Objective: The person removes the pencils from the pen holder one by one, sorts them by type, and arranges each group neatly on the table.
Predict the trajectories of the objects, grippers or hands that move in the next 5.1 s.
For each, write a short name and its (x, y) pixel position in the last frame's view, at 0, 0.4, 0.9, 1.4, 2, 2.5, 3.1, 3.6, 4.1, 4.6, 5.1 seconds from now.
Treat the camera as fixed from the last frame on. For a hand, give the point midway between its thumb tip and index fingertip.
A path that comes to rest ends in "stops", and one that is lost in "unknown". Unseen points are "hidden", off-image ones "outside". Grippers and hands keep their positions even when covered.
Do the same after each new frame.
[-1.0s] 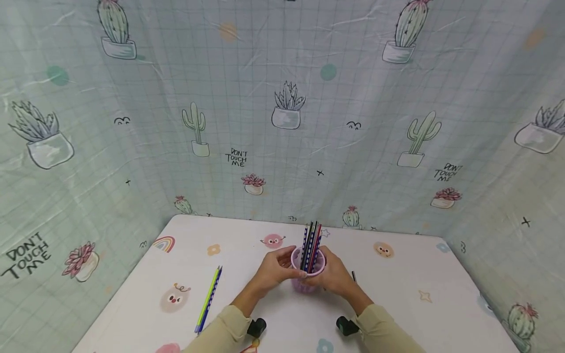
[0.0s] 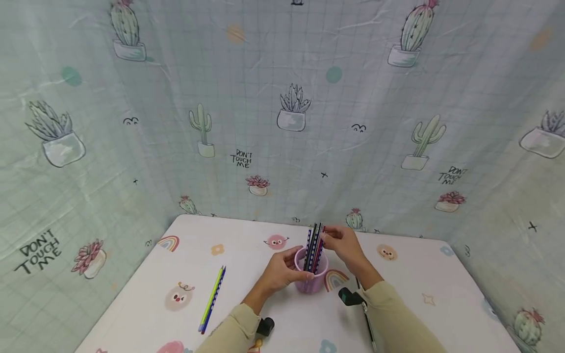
red striped pencil: (318, 252) (318, 251) (337, 228) (364, 246) (371, 268) (373, 279) (373, 298) (372, 303) (372, 307) (371, 310) (371, 311)
right hand: (321, 232) (323, 224) (346, 198) (357, 211) (360, 233) (360, 246) (359, 263) (360, 269) (361, 274) (359, 277) (359, 279)

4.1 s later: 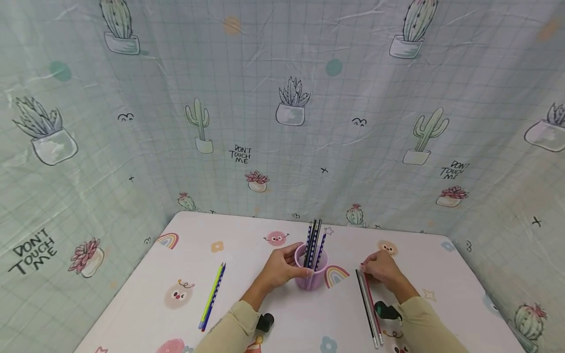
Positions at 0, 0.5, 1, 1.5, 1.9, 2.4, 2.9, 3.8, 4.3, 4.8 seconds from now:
blue dotted pencil: hidden hidden hidden hidden hidden hidden hidden (310, 253) (304, 241) (297, 229)
left hand: (306, 258) (306, 258) (307, 258) (306, 258) (307, 259) (308, 259) (307, 258) (311, 238) (306, 229) (296, 212)
right hand: (361, 270) (360, 273) (359, 275) (359, 275) (347, 268) (321, 268) (308, 268) stops

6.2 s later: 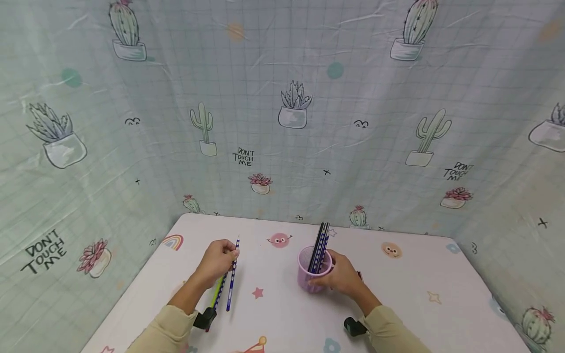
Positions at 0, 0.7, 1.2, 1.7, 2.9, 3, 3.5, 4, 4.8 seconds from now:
blue dotted pencil: (233, 275) (224, 287) (221, 294) stops
left hand: (235, 254) (227, 268) (225, 275) (223, 280) (292, 263) (301, 261) (314, 262) stops
right hand: (311, 270) (311, 270) (311, 270) (311, 270) (311, 269) (311, 269) (312, 268) (325, 241) (328, 211)

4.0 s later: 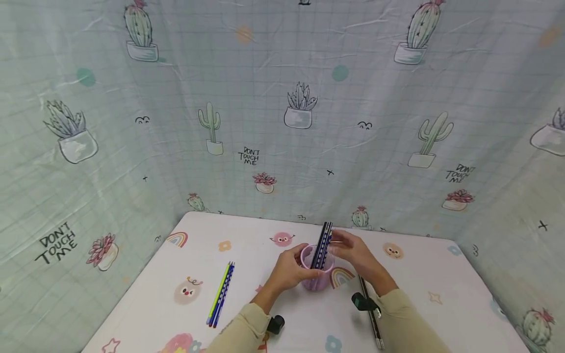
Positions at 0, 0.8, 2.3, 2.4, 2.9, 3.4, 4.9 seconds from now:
black striped pencil: (325, 248) (325, 241) (379, 257) (380, 262) (382, 280) (382, 294) (376, 306)
right hand: (328, 240) (331, 211) (367, 219) (368, 224) (369, 244) (368, 257) (364, 271)

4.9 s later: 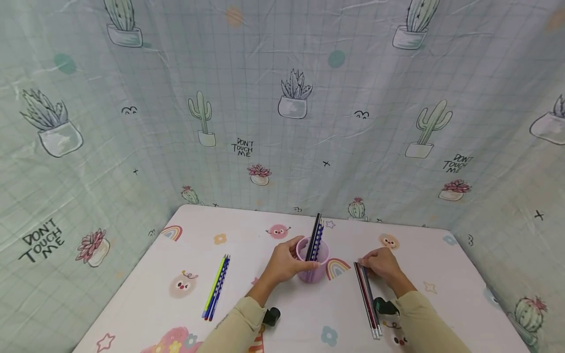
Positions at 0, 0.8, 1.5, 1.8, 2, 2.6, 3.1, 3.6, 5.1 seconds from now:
blue dotted pencil: hidden hidden (316, 252) (316, 252) (316, 252) (322, 245) (321, 250) (310, 223) (236, 264)
left hand: (311, 252) (311, 251) (313, 253) (314, 254) (313, 252) (321, 244) (319, 237) (308, 214) (237, 251)
right hand: (360, 264) (353, 255) (321, 261) (313, 259) stops

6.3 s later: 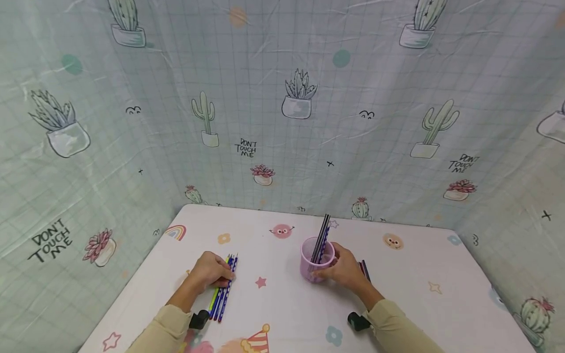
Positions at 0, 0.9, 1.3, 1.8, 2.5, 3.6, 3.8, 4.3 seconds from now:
black striped pencil: (322, 242) (322, 242) (322, 242) (322, 242) (322, 242) (321, 243) (321, 243) (326, 230)
left hand: (229, 275) (223, 277) (226, 274) (260, 265) (313, 251) stops
right hand: (316, 260) (316, 259) (316, 260) (316, 259) (317, 258) (325, 222) (325, 220) (336, 205)

